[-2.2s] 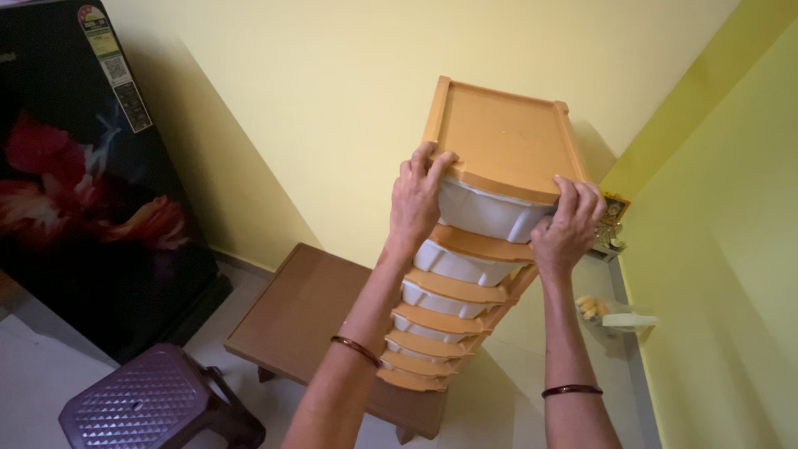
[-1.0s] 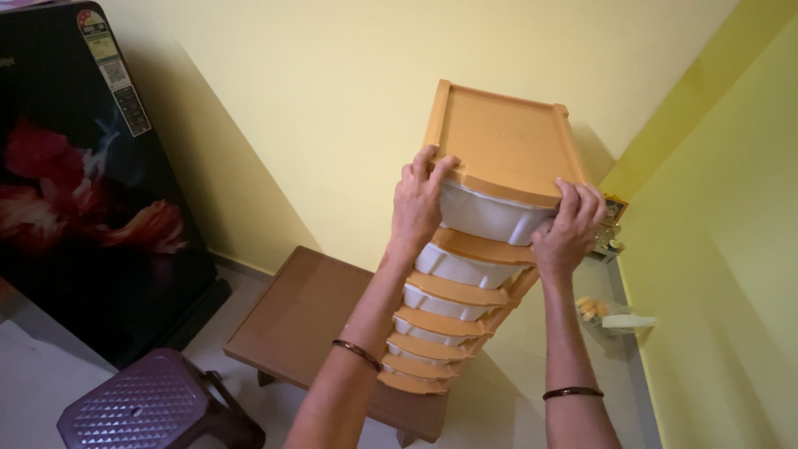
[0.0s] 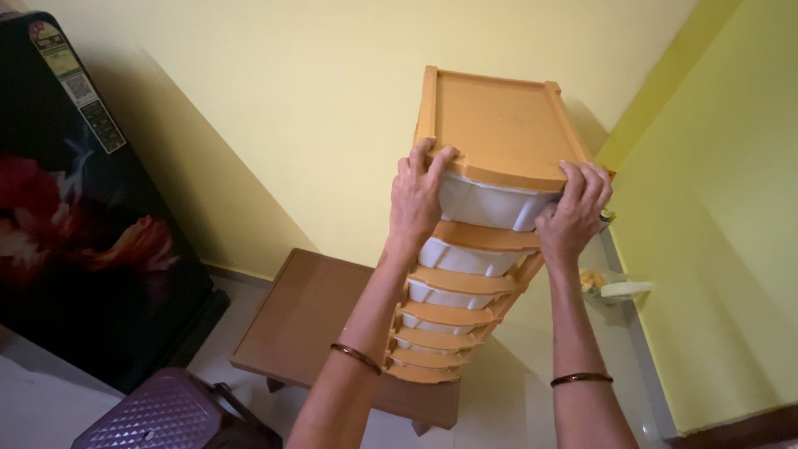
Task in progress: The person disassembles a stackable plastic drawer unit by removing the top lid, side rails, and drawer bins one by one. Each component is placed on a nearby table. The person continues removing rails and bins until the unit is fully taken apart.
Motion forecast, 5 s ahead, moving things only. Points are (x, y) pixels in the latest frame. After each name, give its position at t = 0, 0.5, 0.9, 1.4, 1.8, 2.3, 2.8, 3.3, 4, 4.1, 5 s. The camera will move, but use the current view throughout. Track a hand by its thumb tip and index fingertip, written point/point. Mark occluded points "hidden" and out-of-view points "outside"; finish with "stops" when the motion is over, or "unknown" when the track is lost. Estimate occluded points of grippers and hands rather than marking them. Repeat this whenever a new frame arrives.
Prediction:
left hand: (428, 186)/(451, 152) (429, 175)/(449, 144) (417, 188)/(437, 146) (440, 311)/(408, 275) (379, 286)/(391, 282) (362, 276)/(376, 265) (359, 353)/(369, 355) (391, 385)/(387, 397) (416, 307)/(425, 298) (417, 296)/(428, 287) (410, 175)/(393, 137)
right hand: (562, 204)/(564, 167) (561, 199)/(563, 162) (562, 213)/(570, 171) (494, 329)/(519, 301) (531, 301)/(523, 290) (563, 316)/(537, 298) (529, 390)/(511, 385) (514, 400)/(498, 400) (544, 320)/(514, 314) (541, 306)/(510, 300) (424, 175)/(424, 161)

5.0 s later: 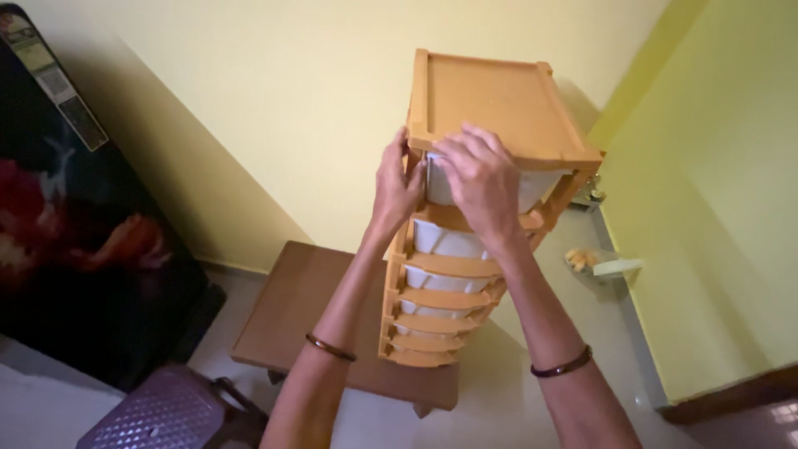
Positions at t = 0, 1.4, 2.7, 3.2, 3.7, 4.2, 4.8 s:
orange plastic lid: (493, 106) (493, 106) (494, 92) (501, 83) (500, 78) (495, 71) (488, 75)
left hand: (422, 161)/(402, 123) (417, 149)/(400, 126) (558, 197)/(551, 181) (561, 205)/(561, 172) (430, 95)/(400, 87) (432, 58)/(417, 62) (427, 61)/(413, 59)
right hand: (439, 160)/(438, 146) (499, 150)/(503, 135) (619, 112)/(616, 101) (632, 108)/(630, 94) (633, 99)/(633, 78) (654, 63)/(614, 84) (603, 74)/(596, 82)

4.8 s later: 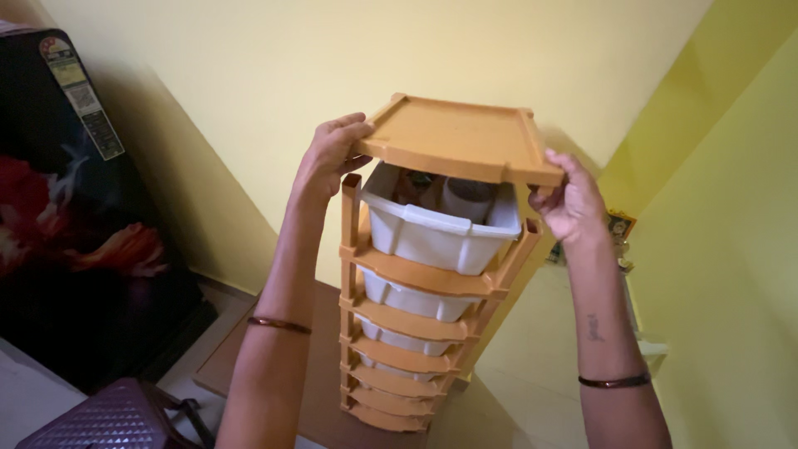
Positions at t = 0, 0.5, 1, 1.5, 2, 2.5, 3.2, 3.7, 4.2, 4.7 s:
orange plastic lid: (455, 140) (458, 138) (454, 140) (470, 80) (452, 105) (440, 129) (381, 175) (298, 241) (249, 330) (264, 388)
left hand: (368, 124)/(364, 121) (363, 141)/(358, 118) (364, 124)/(357, 103) (362, 123)/(348, 75) (348, 120)/(344, 87) (334, 158)/(329, 122) (292, 234)/(289, 198) (225, 320)/(215, 285) (187, 420)/(178, 390) outside/(186, 431)
right hand: (550, 149)/(547, 157) (549, 145)/(550, 148) (540, 156)/(542, 159) (548, 161)/(554, 127) (550, 151)/(538, 130) (535, 181)/(526, 152) (463, 237)/(465, 192) (382, 299)/(387, 241) (335, 362)/(342, 320) (349, 421)/(346, 401)

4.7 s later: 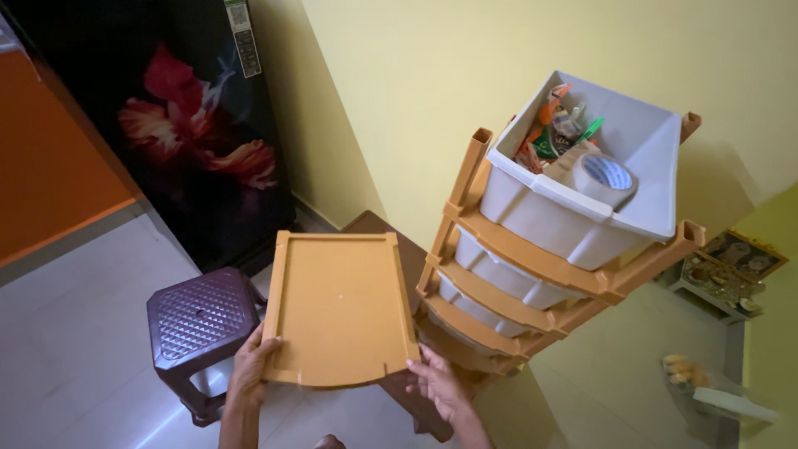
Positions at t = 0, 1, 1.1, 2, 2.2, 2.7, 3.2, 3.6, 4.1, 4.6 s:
orange plastic lid: (340, 306) (326, 317) (326, 313) (345, 304) (355, 300) (371, 298) stops
left hand: (278, 339)/(272, 318) (271, 342)/(276, 333) (272, 338)/(278, 333) (301, 335)/(308, 330) (309, 336)/(316, 330) (327, 332)/(332, 325) (331, 330)/(334, 325) (335, 333)/(334, 335) (352, 333)/(353, 331) (391, 321)/(393, 312)
right hand: (408, 361)/(408, 342) (376, 380)/(377, 370) (372, 379)/(374, 370) (369, 369)/(373, 365) (373, 372)/(380, 366) (383, 367)/(391, 362) (386, 367)/(399, 362) (383, 367)/(396, 362) (407, 393)/(419, 398) (468, 421)/(483, 422)

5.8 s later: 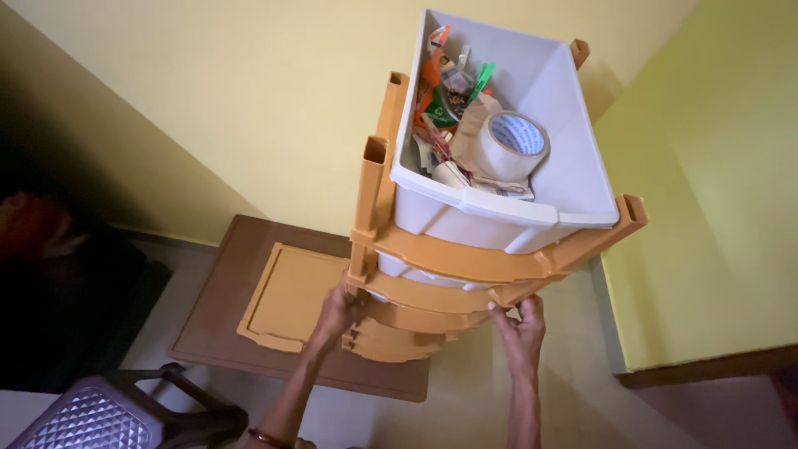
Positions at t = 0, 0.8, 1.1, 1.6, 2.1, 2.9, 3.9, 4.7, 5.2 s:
left hand: (366, 305)/(365, 283) (360, 296)/(361, 286) (358, 289)/(354, 268) (363, 216)/(341, 184) (383, 212)/(364, 182) (383, 213)/(359, 184) (387, 216)/(365, 187) (385, 217)/(360, 186) (381, 220)/(363, 189)
right hand: (491, 305)/(507, 288) (490, 305)/(509, 285) (492, 303)/(512, 279) (490, 300)/(509, 279) (546, 294)/(568, 281) (352, 165)/(370, 116) (355, 165)/(371, 128) (355, 163)/(369, 125) (360, 148)/(373, 102)

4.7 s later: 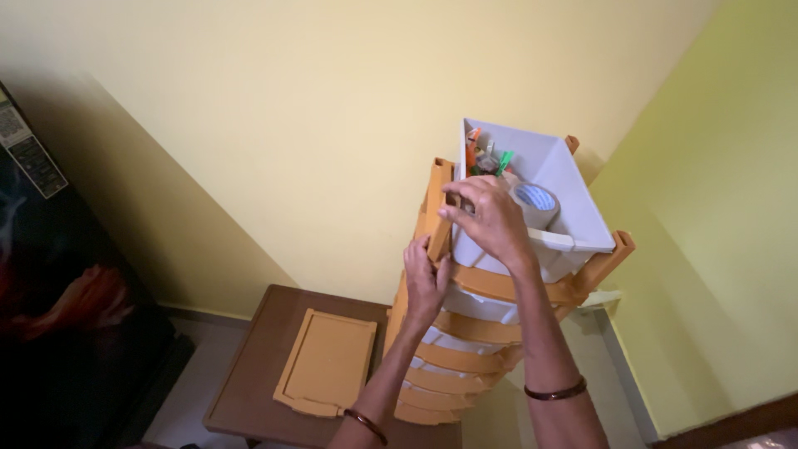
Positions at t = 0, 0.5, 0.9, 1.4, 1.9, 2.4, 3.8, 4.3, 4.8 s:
short orange plastic rail: (440, 229) (441, 228) (438, 226) (377, 313) (356, 388) (343, 424) (309, 438) (301, 394) (296, 382)
left hand: (446, 258)/(430, 235) (443, 261)/(432, 238) (448, 265)/(429, 238) (368, 330)/(390, 338) (354, 395)/(370, 393) (344, 437)/(344, 422) outside/(294, 448) (288, 407)/(283, 397) (285, 388)/(280, 385)
right hand: (440, 212)/(447, 190) (443, 203)/(449, 177) (444, 236)/(446, 203) (403, 363)/(386, 358) (391, 428)/(384, 407) outside/(353, 429) (306, 443)/(307, 433) (342, 354)/(343, 351) (414, 312)/(417, 312)

